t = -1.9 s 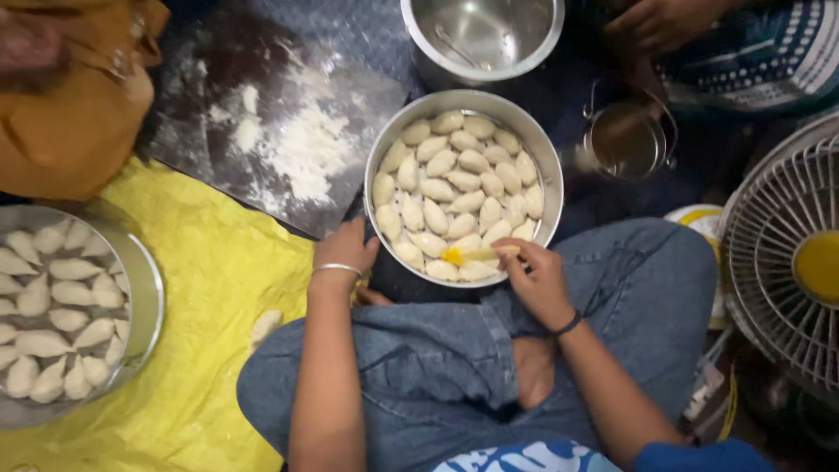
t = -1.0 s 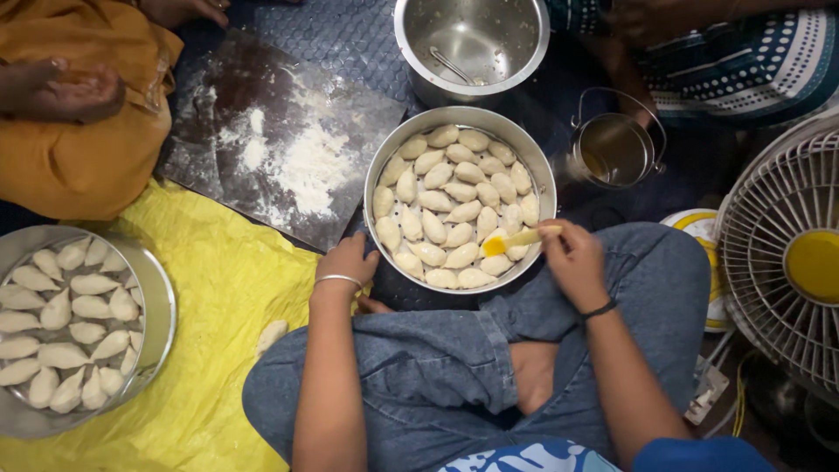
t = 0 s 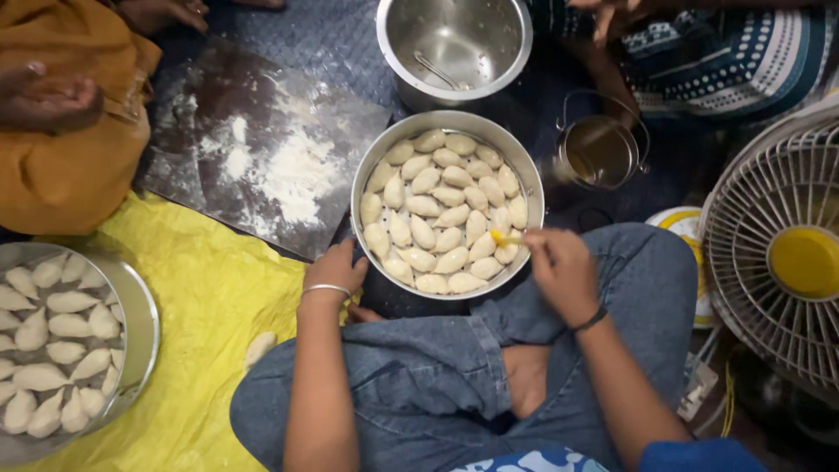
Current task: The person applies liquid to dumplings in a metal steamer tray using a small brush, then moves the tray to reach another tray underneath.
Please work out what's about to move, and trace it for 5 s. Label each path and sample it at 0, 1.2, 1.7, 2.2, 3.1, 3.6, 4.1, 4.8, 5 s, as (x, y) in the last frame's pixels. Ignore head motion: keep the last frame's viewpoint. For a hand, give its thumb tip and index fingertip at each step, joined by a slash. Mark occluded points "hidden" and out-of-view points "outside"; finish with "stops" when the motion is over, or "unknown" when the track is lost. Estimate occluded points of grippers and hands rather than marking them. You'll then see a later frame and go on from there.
yellow basting brush: (514, 240) (500, 193) (503, 208) (570, 173) (601, 170) (591, 182) (595, 184) (532, 171) (479, 157)
right hand: (531, 241)/(527, 238) (519, 220)/(507, 209) (525, 239)/(507, 227) (608, 202)/(601, 195) (616, 200)/(614, 191) (614, 199)/(611, 191) (628, 191)/(622, 183) (559, 175)/(553, 172) (513, 158)/(504, 157)

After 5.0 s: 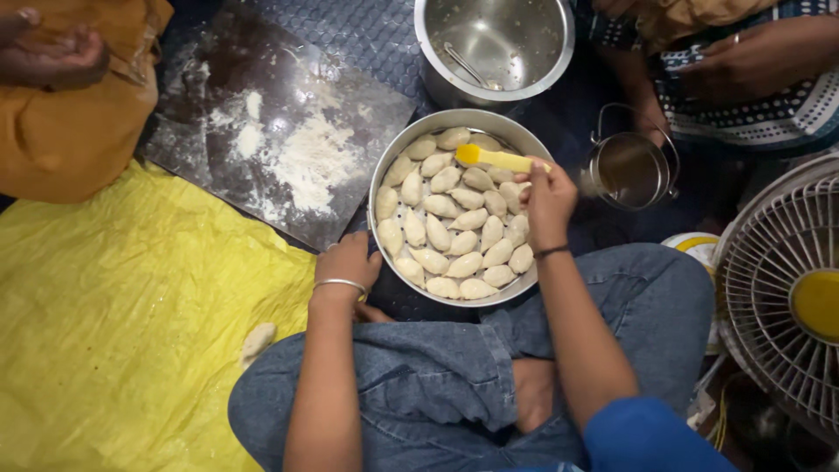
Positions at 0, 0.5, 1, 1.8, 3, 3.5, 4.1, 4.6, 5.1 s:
yellow basting brush: (502, 160) (464, 163) (435, 177) (486, 215) (465, 190) (491, 211) (518, 215) (524, 201) (511, 177)
right hand: (537, 165)/(528, 163) (495, 153)/(490, 155) (463, 157)/(461, 165) (519, 218)/(513, 215) (477, 210)/(477, 196) (520, 214)/(517, 210) (552, 218)/(542, 228) (560, 200)/(551, 211) (550, 174)/(545, 190)

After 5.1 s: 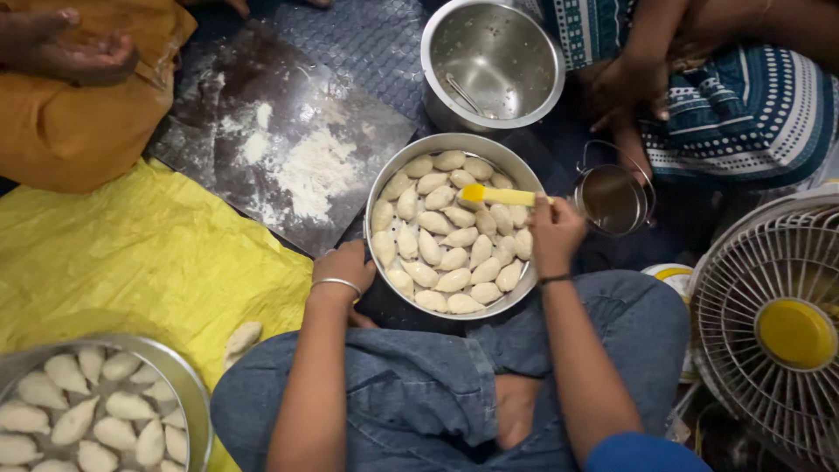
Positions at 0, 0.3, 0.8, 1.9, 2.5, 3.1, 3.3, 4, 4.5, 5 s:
yellow basting brush: (505, 197) (523, 201) (509, 199) (521, 231) (493, 262) (514, 234) (500, 269) (614, 197) (636, 209) (534, 237)
right hand: (542, 196)/(536, 211) (551, 197)/(555, 213) (540, 199)/(538, 210) (546, 237)/(550, 242) (490, 292)/(504, 298) (523, 253)/(535, 257) (513, 298)/(518, 290) (631, 194)/(636, 195) (675, 214)/(679, 215) (568, 241)/(573, 241)

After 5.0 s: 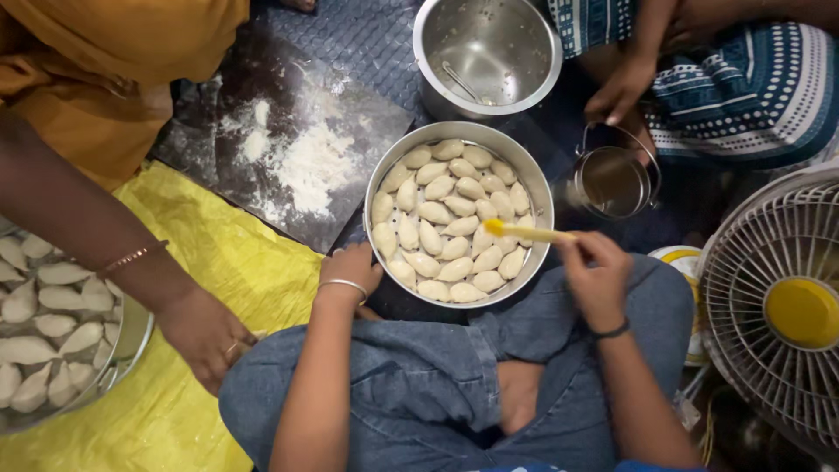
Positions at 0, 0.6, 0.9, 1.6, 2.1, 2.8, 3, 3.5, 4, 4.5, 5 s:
yellow basting brush: (528, 233) (485, 252) (483, 239) (467, 227) (478, 234) (485, 223) (522, 217) (491, 223) (499, 196) (468, 218) (679, 187)
right hand: (563, 236)/(568, 235) (520, 248)/(526, 247) (515, 234)/(517, 241) (502, 212)/(504, 225) (517, 224)/(517, 237) (510, 224)/(517, 226) (547, 215)/(553, 216) (524, 221)/(526, 219) (524, 191)/(528, 194) (505, 211)/(510, 222) (711, 224)/(705, 215)

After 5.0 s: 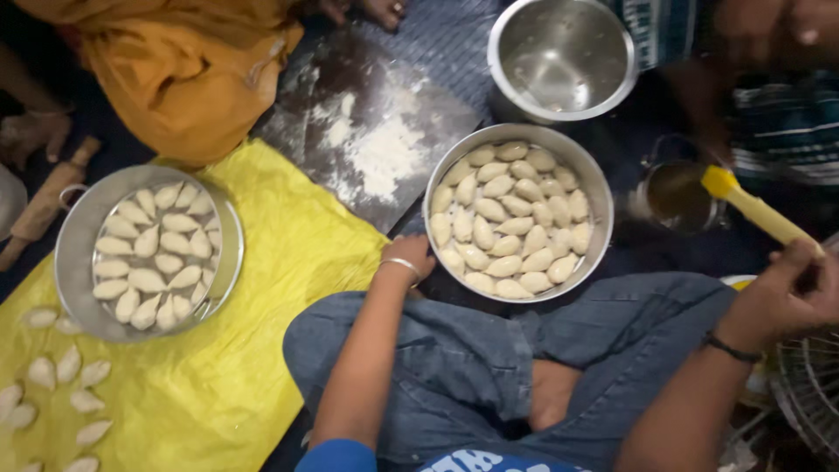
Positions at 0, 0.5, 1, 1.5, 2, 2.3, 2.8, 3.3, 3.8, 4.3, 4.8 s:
yellow basting brush: (759, 211) (701, 227) (694, 225) (694, 231) (690, 227) (697, 230) (700, 227) (698, 232) (703, 223) (693, 233) (696, 233)
metal steamer tray of tightly packed dumplings: (518, 212) (518, 212) (523, 213) (523, 218) (529, 220) (526, 240) (431, 212) (167, 445) outside (216, 445) (223, 413)
left hand: (433, 258)/(425, 243) (422, 260)/(416, 244) (451, 256)/(429, 254) (452, 261)/(447, 261) (462, 264)/(457, 256) (461, 282)/(449, 267) (392, 298)/(383, 278) outside outside outside (249, 445)/(238, 441)
right hand: (793, 254)/(787, 245) (728, 233)/(730, 230) (702, 233)/(707, 228) (703, 231)/(708, 226) (703, 230)/(709, 225) (710, 227)/(713, 221) (718, 228)/(720, 224) (713, 234)/(716, 229) (711, 225)/(716, 220) (702, 232)/(705, 230) (703, 232)/(708, 234)

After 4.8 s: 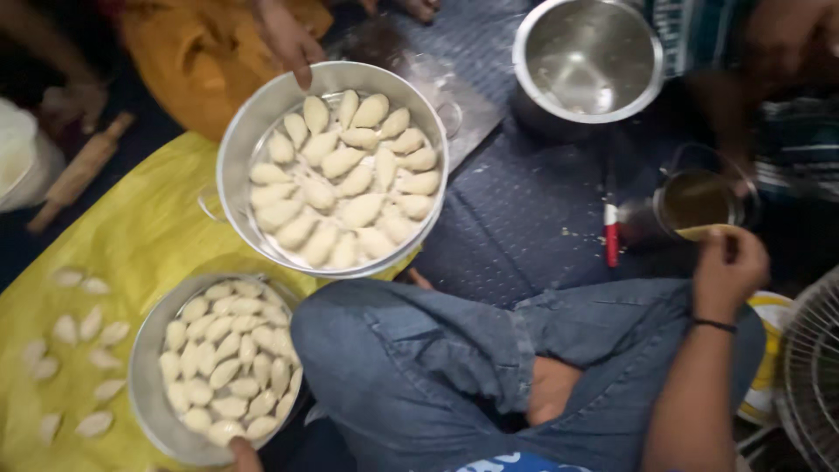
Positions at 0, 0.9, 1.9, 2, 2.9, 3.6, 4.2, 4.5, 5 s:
yellow basting brush: (708, 232) (702, 227) (733, 224) (735, 227) (730, 230) (727, 241) (738, 252) (745, 254) (768, 257)
metal steamer tray of tightly packed dumplings: (220, 367) (233, 337) stops
metal steamer tray of dumplings arranged in a flower pattern: (333, 170) (431, 140) (482, 190) (486, 195) (529, 219) (524, 214) (520, 213) (524, 211) (528, 212)
left hand: (243, 401)/(233, 397) (385, 227)/(380, 197) (431, 259)/(430, 236) (432, 260)/(433, 236) (439, 250)/(445, 224) (434, 225)/(424, 203) (431, 229)/(424, 213) (428, 235)/(412, 217) (427, 229)/(396, 207)
right hand: (715, 231)/(721, 234) (713, 230)/(716, 227) (781, 244)/(775, 236) (783, 246)/(776, 239) (767, 238)/(762, 234) (794, 271)/(775, 254) (813, 286)/(790, 265) (807, 281)/(791, 264) (833, 295)/(821, 277)

